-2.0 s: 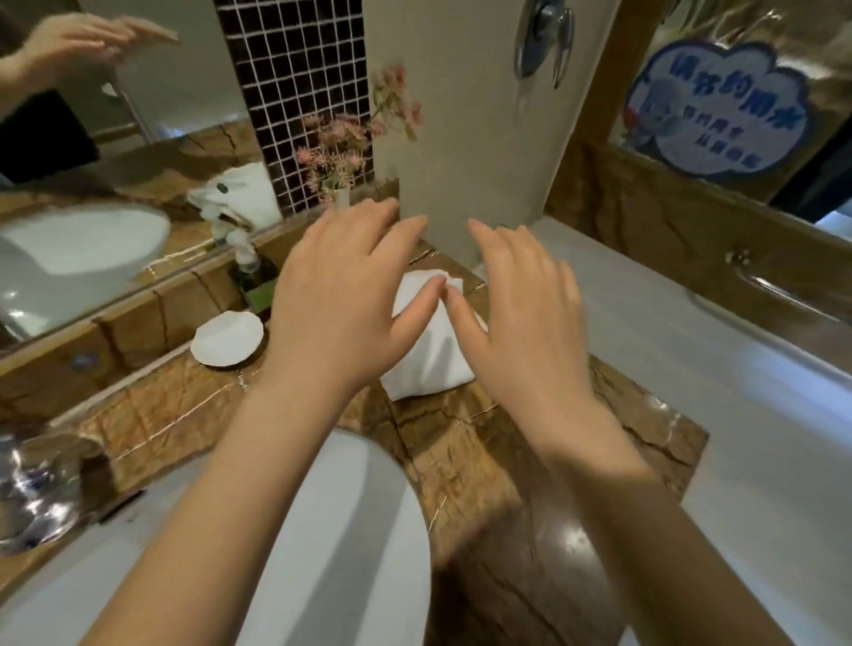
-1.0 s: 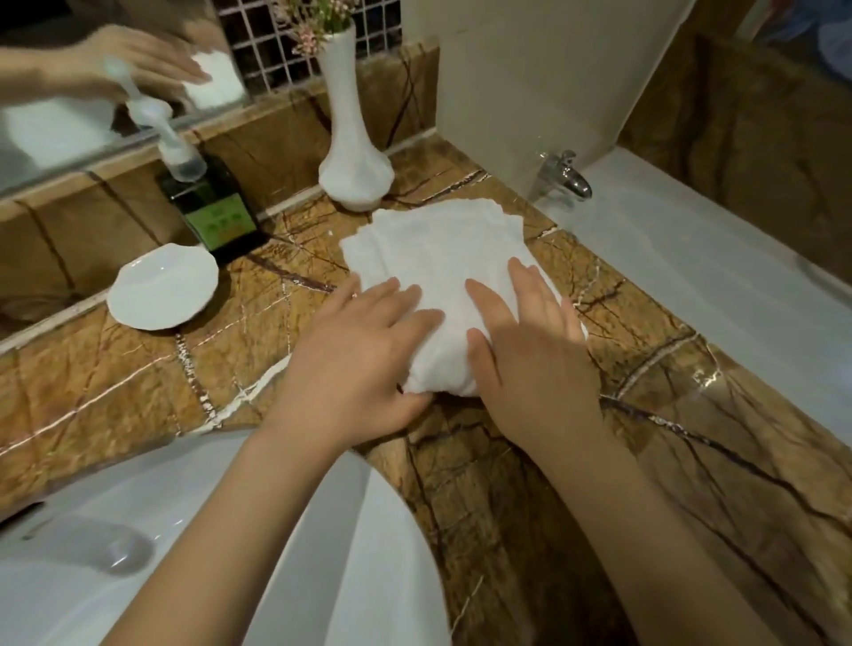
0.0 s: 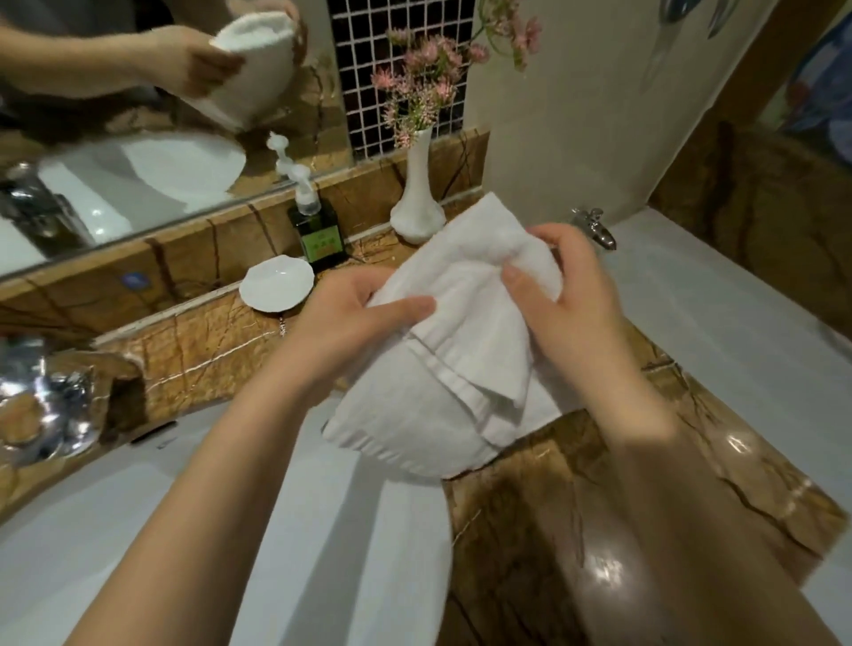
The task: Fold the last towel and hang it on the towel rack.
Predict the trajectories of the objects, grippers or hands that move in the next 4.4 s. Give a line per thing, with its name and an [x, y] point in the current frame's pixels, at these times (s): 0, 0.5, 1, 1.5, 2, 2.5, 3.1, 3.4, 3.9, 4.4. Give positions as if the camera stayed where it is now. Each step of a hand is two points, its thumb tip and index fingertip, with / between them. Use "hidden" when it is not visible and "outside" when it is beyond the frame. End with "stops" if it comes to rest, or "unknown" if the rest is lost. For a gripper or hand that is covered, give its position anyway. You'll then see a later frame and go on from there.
white hand towel: [453, 346] hidden hidden outside outside hidden hidden hidden hidden hidden
left hand: [432, 299]/[429, 303] [208, 514]/[259, 500] outside outside outside outside outside outside outside outside
right hand: [505, 262]/[519, 234] outside/[286, 402] outside/[308, 640] outside/[428, 598] outside outside outside outside outside outside

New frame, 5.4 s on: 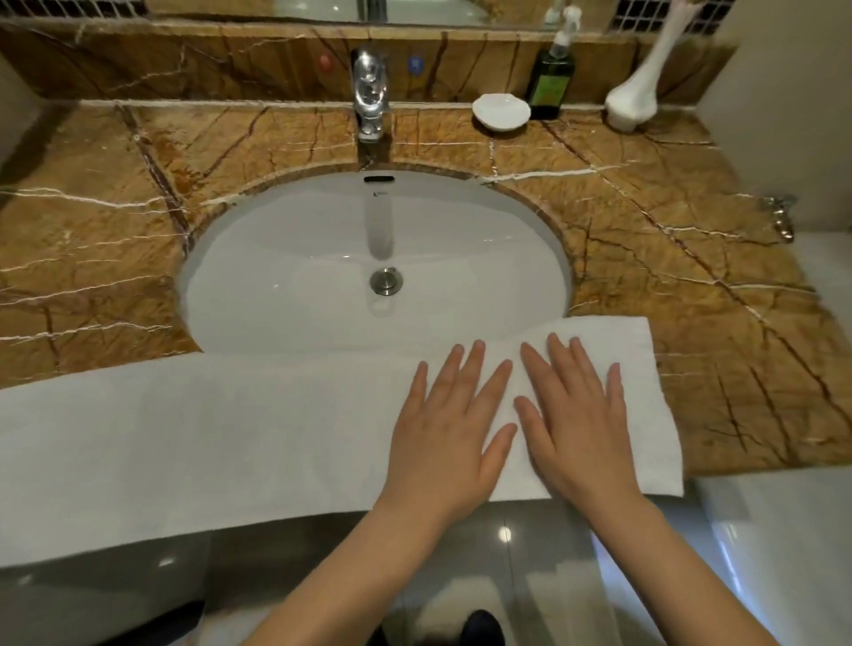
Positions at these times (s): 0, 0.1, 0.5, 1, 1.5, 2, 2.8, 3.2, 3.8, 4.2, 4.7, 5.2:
white hand towel: [319, 433] [341, 430] [377, 424] [420, 420] [429, 410] [391, 407] [422, 400] [408, 401] [408, 402] [413, 398] [418, 401] [426, 427]
left hand: [507, 419]/[501, 360] [533, 416]/[525, 358] [598, 469]/[583, 397] [597, 422]/[577, 422] [513, 339]/[542, 336] [547, 388]/[562, 370] [640, 441]/[636, 409] [652, 447]/[653, 397] [647, 421]/[650, 351] [647, 423]/[646, 358] [572, 366]/[571, 351] [482, 352]/[492, 349]
right hand: [524, 393]/[527, 346] [545, 391]/[544, 343] [593, 364]/[572, 327] [607, 431]/[591, 392] [675, 285]/[659, 294] [645, 366]/[622, 347] [676, 291]/[647, 280] [692, 394]/[671, 379] [704, 408]/[680, 389] [718, 407]/[691, 394] [629, 367]/[633, 313] [595, 362]/[598, 312]

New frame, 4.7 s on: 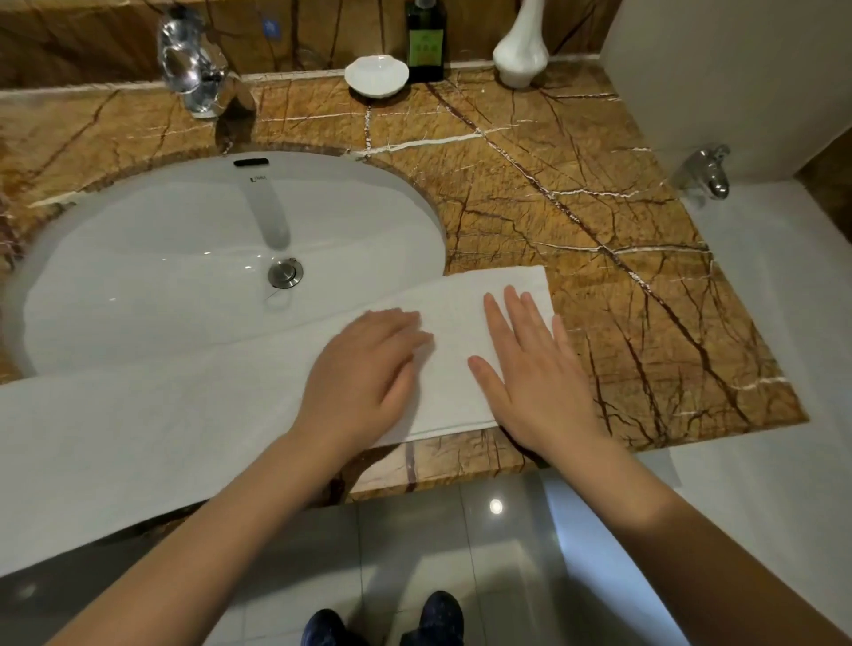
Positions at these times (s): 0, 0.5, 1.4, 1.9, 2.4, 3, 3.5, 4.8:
white hand towel: [226, 413] [261, 437] [276, 414] [227, 424] [262, 418] [233, 432] [170, 446] [92, 482]
left hand: [409, 359]/[424, 340] [340, 347]/[350, 343] [316, 295]/[324, 300] [417, 383]/[411, 327] [168, 403]/[183, 361] [117, 412]/[141, 362] [102, 413]/[122, 360] outside
right hand: [478, 353]/[494, 292] [444, 351]/[458, 293] [452, 363]/[460, 304] [439, 370]/[445, 310] [345, 383]/[351, 328] [302, 423]/[316, 358] [162, 453]/[185, 386] outside

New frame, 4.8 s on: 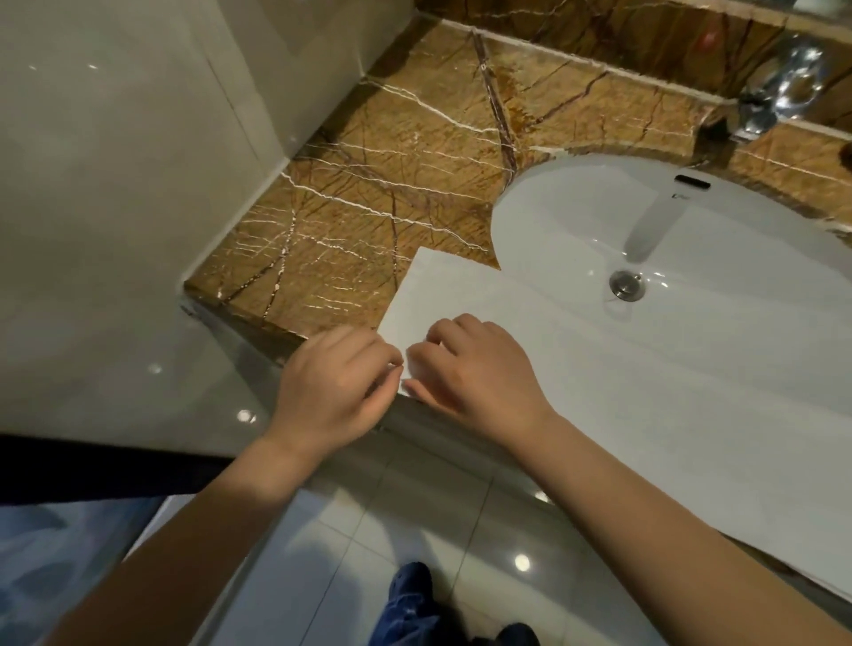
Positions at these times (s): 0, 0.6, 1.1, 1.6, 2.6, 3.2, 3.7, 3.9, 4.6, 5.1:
white hand towel: [639, 433] [641, 422] [643, 422] [649, 423] [681, 418] [670, 427] [657, 416] [658, 417] [698, 437] [720, 451]
left hand: [392, 361]/[389, 367] [387, 366]/[390, 358] [387, 364]/[383, 363] [386, 363]/[400, 356] [486, 396]/[504, 362] [452, 361]/[452, 351] [498, 330]/[500, 283] [486, 334]/[490, 284] [711, 413]/[712, 357] [723, 434]/[713, 380]
right hand: [414, 377]/[431, 361] [461, 340]/[454, 332] [427, 375]/[430, 379] [483, 387]/[473, 372] [637, 446]/[629, 435] [707, 416]/[691, 399] [685, 406]/[682, 414] [702, 404]/[693, 400] [798, 451]/[801, 411] [839, 467]/[833, 415]

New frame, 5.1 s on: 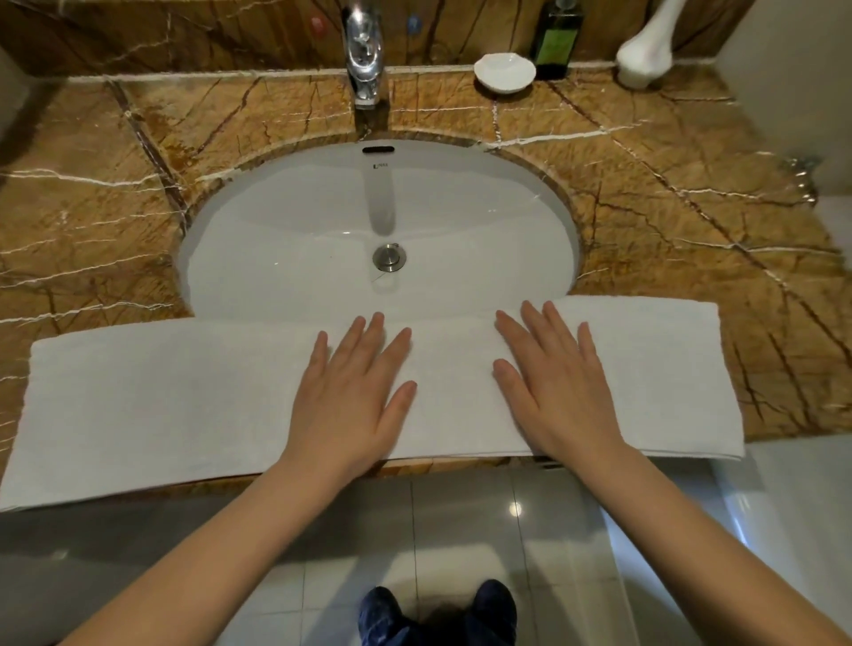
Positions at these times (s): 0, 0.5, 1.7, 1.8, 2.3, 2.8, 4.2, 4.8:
white hand towel: [426, 389] [462, 376] [420, 388] [397, 391] [403, 380] [410, 394] hidden hidden
left hand: [408, 378]/[406, 329] [462, 388]/[459, 332] [387, 308]/[395, 297] [392, 309]/[402, 300] [416, 328]/[386, 302] [421, 336]/[376, 305] unknown
right hand: [502, 357]/[503, 311] [568, 346]/[570, 299] [548, 340]/[557, 340] [557, 346]/[568, 356] [439, 411]/[432, 473] [446, 451]/[435, 484] unknown

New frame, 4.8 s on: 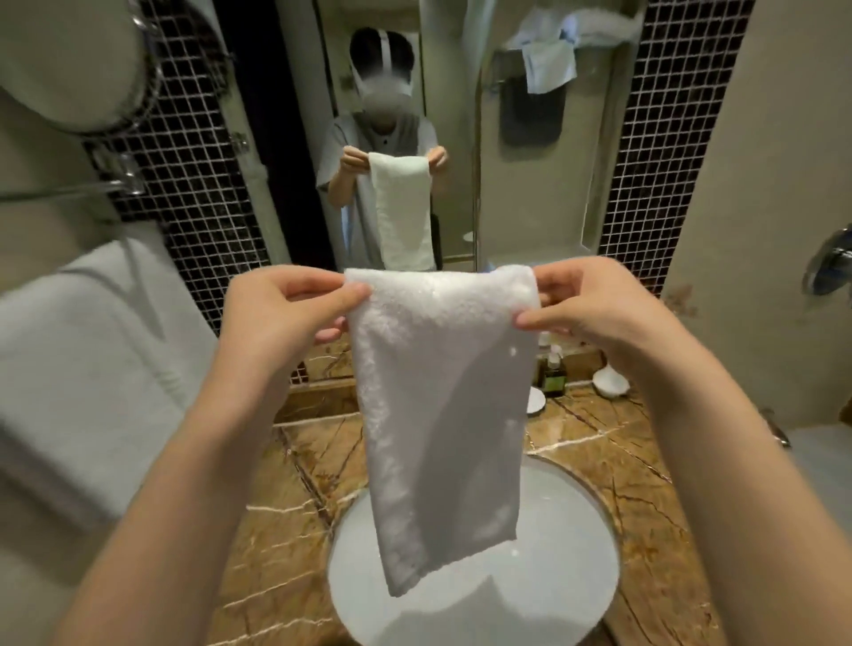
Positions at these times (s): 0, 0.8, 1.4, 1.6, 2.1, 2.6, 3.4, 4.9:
white hand towel: [446, 420] [245, 331] outside outside outside outside outside outside
left hand: [369, 281]/[363, 279] [46, 234]/outside unknown
right hand: [512, 327]/[503, 291] [237, 175]/[255, 186] outside outside outside outside outside outside

